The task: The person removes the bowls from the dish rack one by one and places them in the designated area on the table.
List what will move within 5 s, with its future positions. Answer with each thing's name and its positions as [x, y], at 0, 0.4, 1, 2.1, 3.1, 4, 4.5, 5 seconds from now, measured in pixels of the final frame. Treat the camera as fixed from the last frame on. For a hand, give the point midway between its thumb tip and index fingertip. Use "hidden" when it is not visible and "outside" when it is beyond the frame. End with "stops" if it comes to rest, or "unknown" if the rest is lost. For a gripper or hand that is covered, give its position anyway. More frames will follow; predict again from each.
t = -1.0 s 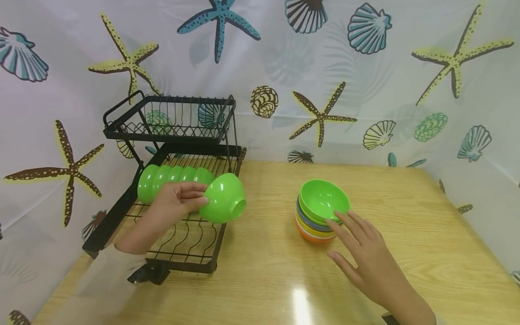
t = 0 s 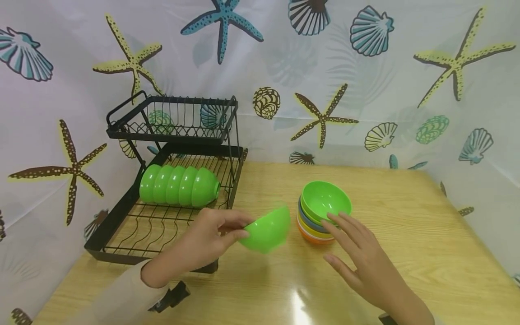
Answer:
green plastic bowl: [267, 230] [284, 240] [295, 244] [315, 222] [328, 199] stops
left hand: [254, 228] [270, 243] [281, 253] [277, 229] [258, 223] [257, 224] [254, 211] [239, 185]
right hand: [322, 235] [318, 242] [311, 257] [326, 249] [331, 214] [332, 219] [326, 220] [326, 224]

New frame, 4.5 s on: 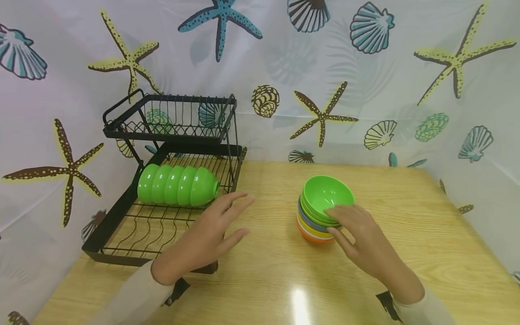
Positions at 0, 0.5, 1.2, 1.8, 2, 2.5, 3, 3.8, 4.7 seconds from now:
left hand: [254, 211] [238, 185] [215, 172] [206, 174] [205, 174] [203, 178] [202, 179] [201, 178] [205, 176]
right hand: [326, 219] [326, 224] [329, 234] stops

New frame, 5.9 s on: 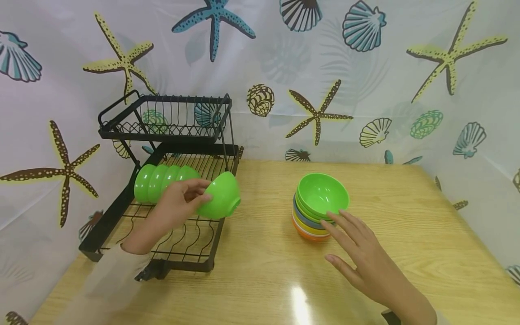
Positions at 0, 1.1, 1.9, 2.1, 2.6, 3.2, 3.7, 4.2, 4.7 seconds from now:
green plastic bowl: [219, 197] [278, 243] [288, 256] [289, 253] [291, 251] [294, 248] [310, 222] [332, 191] [323, 192]
left hand: [216, 190] [266, 239] [277, 259] [277, 262] [278, 265] [280, 257] [252, 228] [245, 229] [242, 231]
right hand: [321, 235] [314, 237] [305, 263] [309, 266] [310, 268] [314, 265] [329, 241] [341, 209] [334, 209]

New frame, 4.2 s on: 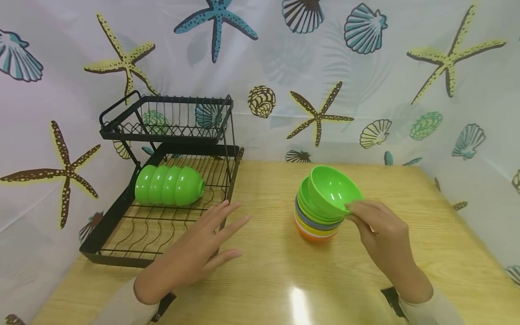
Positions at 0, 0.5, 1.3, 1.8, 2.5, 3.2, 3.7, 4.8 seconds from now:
left hand: [248, 230] [245, 232] [245, 235] [245, 236] [245, 226] [218, 184] [199, 177] [189, 182]
right hand: [344, 210] [336, 210] [338, 211] [339, 211] [328, 212] [325, 237] [327, 242] [325, 245]

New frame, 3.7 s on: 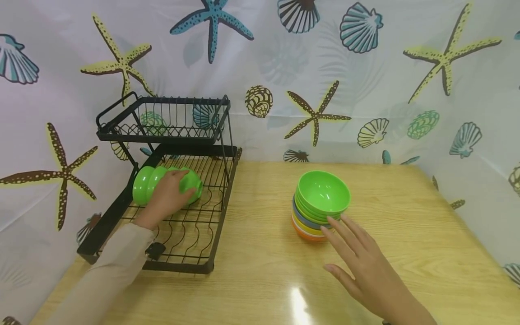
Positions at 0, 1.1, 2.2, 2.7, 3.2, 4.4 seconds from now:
green plastic bowl: [189, 186] [187, 186] [196, 184] [199, 187] [207, 196] [266, 235]
left hand: [197, 178] [187, 182] [194, 179] [197, 182] [205, 191] [257, 238]
right hand: [323, 241] [321, 244] [318, 247] [317, 248] [314, 247] [313, 242]

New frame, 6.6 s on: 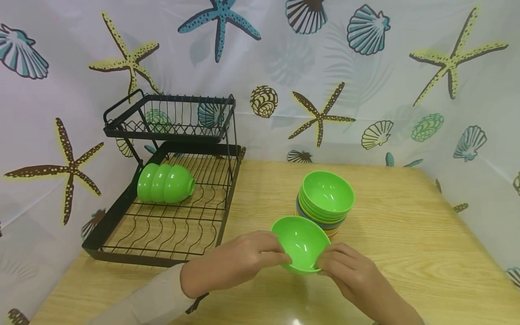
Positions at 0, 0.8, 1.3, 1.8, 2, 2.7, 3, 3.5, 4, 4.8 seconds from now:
green plastic bowl: [301, 245] [300, 239] [312, 218] [337, 182] [335, 185] [330, 190] stops
left hand: [283, 254] [282, 248] [260, 223] [254, 225] [252, 227] [249, 226] [250, 228] [252, 228] [231, 197] [193, 170]
right hand: [317, 265] [317, 259] [330, 240] [345, 205] [343, 204] [340, 206] [340, 206] [334, 206] [339, 225] [335, 241]

